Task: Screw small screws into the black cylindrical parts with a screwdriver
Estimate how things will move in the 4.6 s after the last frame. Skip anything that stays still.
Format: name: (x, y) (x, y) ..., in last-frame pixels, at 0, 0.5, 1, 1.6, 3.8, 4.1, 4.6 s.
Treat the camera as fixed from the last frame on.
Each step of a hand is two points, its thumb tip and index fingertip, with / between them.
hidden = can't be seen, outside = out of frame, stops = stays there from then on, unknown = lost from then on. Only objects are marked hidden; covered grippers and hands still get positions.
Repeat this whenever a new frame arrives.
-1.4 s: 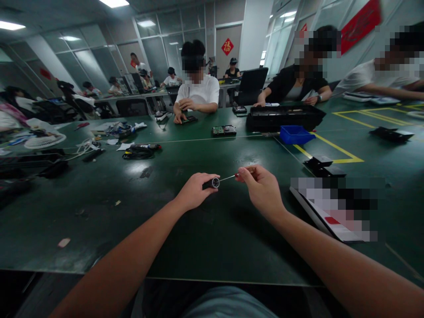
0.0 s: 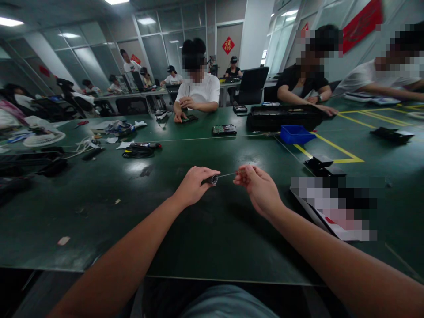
black cylindrical part with silver rim: (211, 179) (212, 181) (214, 188) (219, 191) (35, 195) (67, 177) (151, 160)
left hand: (214, 183)/(221, 174) (214, 186)/(217, 178) (225, 194)/(223, 191) (227, 194)/(231, 194) (37, 194)/(32, 188) (68, 172)/(65, 166) (152, 155)/(152, 146)
right hand: (246, 164)/(240, 170) (248, 165)/(244, 167) (246, 165)/(244, 164) (246, 166)/(242, 165) (237, 171)/(234, 173) stops

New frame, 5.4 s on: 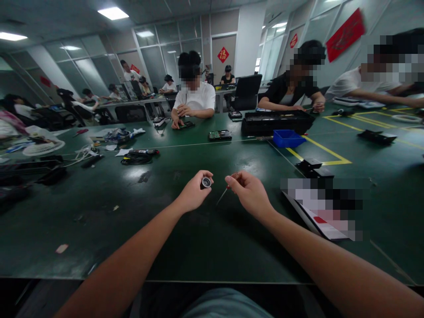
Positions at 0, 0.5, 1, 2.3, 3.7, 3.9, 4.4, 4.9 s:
small red-handled screwdriver: (226, 189) (229, 181) (228, 177) (225, 179) (232, 179) (232, 179) (230, 177) (227, 179)
left hand: (212, 190)/(214, 177) (212, 190)/(214, 179) (213, 189)/(215, 177) (212, 189)/(214, 178) (214, 194)/(219, 184) (213, 193)/(217, 184) (214, 191)/(217, 182) (213, 190)/(215, 179)
right hand: (226, 176)/(228, 184) (235, 171)/(232, 175) (235, 172)/(233, 173) (230, 177)/(228, 177) (240, 166)/(236, 174) (241, 166)/(237, 172) (236, 168)/(234, 173) (230, 172)/(232, 181)

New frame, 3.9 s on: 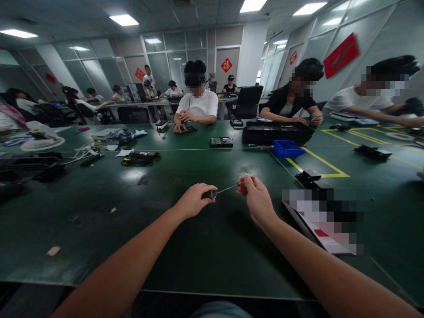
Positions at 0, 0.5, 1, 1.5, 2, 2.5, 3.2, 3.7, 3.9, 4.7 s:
left hand: (214, 200)/(218, 191) (215, 198)/(218, 189) (214, 196)/(217, 186) (214, 196)/(216, 186) (213, 192)/(215, 181) (213, 197)/(217, 188) (213, 197)/(215, 190) (214, 192)/(209, 188) (214, 195)/(216, 191) (217, 197)/(213, 196)
right hand: (244, 175)/(239, 180) (239, 176)/(236, 180) (233, 180)/(234, 189) (235, 182)/(230, 184) (238, 177)/(233, 180) (241, 177)/(237, 181) (238, 179)/(235, 183) (242, 177)/(238, 180) stops

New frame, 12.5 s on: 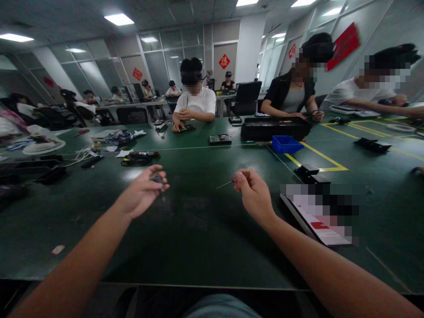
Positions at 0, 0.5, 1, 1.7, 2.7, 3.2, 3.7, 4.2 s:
black cylindrical part with silver rim: (157, 180) (216, 193) (212, 192) (211, 193) (210, 188) stops
left hand: (160, 184)/(159, 168) (224, 202)/(225, 186) (219, 200)/(220, 186) (218, 198)/(220, 186) (215, 195)/(218, 182) stops
right hand: (237, 173)/(233, 178) (248, 173)/(241, 176) (242, 174)/(237, 175) (235, 179)/(232, 187) (243, 170)/(238, 177) (240, 175)/(234, 177) (233, 181)/(230, 181) (233, 181)/(229, 179)

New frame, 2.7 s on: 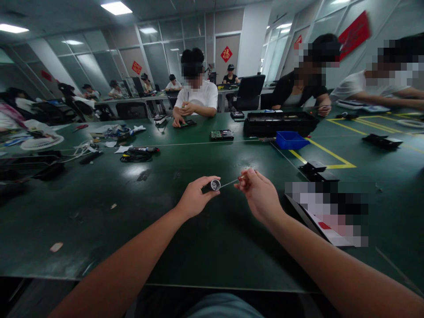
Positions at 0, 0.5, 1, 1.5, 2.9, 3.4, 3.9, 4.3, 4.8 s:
right hand: (248, 167)/(242, 173) (245, 172)/(238, 174) (237, 178)/(234, 178) (237, 178)/(232, 176) (238, 173)/(236, 178) (236, 176)/(233, 182) (240, 174)/(236, 173) (242, 169)/(238, 173) (244, 169)/(239, 173)

